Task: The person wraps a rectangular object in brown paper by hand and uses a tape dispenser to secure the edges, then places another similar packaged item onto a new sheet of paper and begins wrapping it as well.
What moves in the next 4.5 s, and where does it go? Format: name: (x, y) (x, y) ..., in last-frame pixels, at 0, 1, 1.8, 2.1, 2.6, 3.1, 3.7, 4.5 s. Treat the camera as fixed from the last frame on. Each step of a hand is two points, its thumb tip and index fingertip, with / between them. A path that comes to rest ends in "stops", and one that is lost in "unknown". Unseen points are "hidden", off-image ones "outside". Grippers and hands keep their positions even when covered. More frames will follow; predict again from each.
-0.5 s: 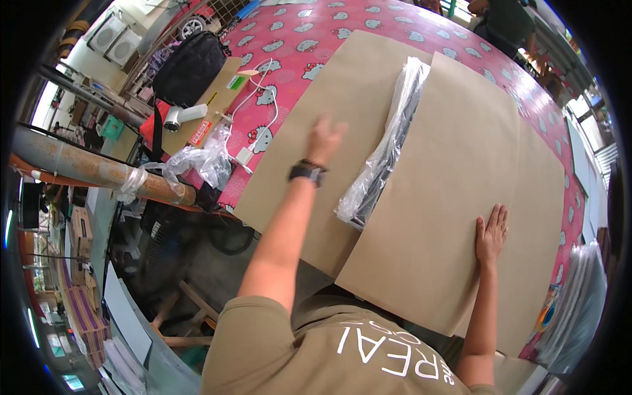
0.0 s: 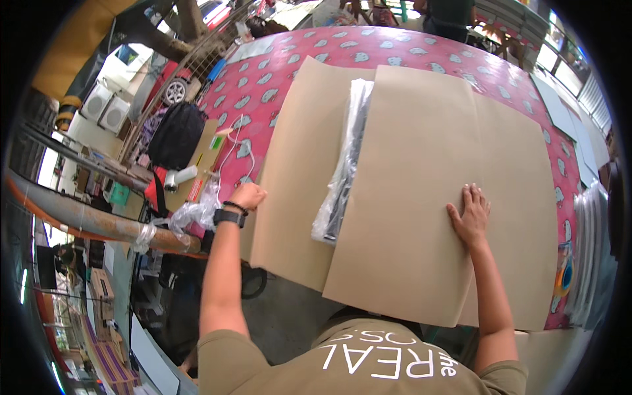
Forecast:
brown paper wrapping around a flat item: (370, 188) (399, 176) (401, 182) (405, 180) (413, 177) (417, 182) (415, 185) (417, 193)
left hand: (268, 196)/(259, 201) (336, 148)/(332, 154) (343, 147)/(334, 160) (325, 221)/(320, 229) (349, 140)/(351, 136) (374, 144)/(366, 122) (409, 144)/(406, 126) (410, 144)/(404, 122)
right hand: (452, 205)/(469, 186) (420, 168)/(427, 177) (424, 170)/(428, 177) (429, 167)/(430, 173) (484, 183)/(483, 179) (463, 178)/(476, 162) (424, 174)/(426, 160) (576, 268)/(583, 263)

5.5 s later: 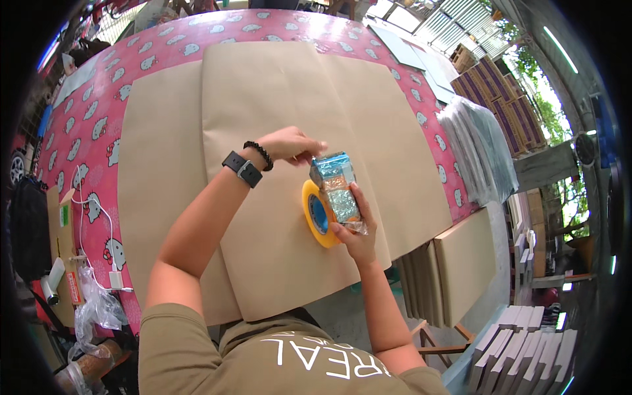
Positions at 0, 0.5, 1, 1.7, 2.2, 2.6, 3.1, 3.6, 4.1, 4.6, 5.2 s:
brown paper wrapping around a flat item: (286, 173) (286, 173) (286, 173) (286, 173) (286, 173) (286, 173) (276, 166) (272, 159) (284, 170) (281, 169) (298, 170)
tape dispenser with yellow tape roll: (332, 202) (327, 183) (325, 173) (322, 169) (352, 256) (371, 316) (362, 188) (297, 52) (358, 207) (419, 176) (418, 177)
left hand: (321, 145)/(312, 157) (310, 114)/(305, 112) (289, 90)/(282, 70) (300, 113)/(295, 92) (309, 139)/(302, 108) (308, 131)/(305, 108) (332, 306)/(345, 282) (219, 228)/(217, 210) (217, 220)/(210, 206) (216, 222)/(201, 209) (259, 210)/(241, 185)
right hand: (332, 224)/(354, 183) (326, 195)/(342, 160) (320, 149)/(331, 149) (312, 144)/(323, 149) (342, 236)/(347, 230) (337, 321)/(345, 308) (369, 202)/(407, 170) (292, 51)/(314, 33) (358, 222)/(385, 187) (389, 174)/(404, 155) (405, 233)/(408, 227)

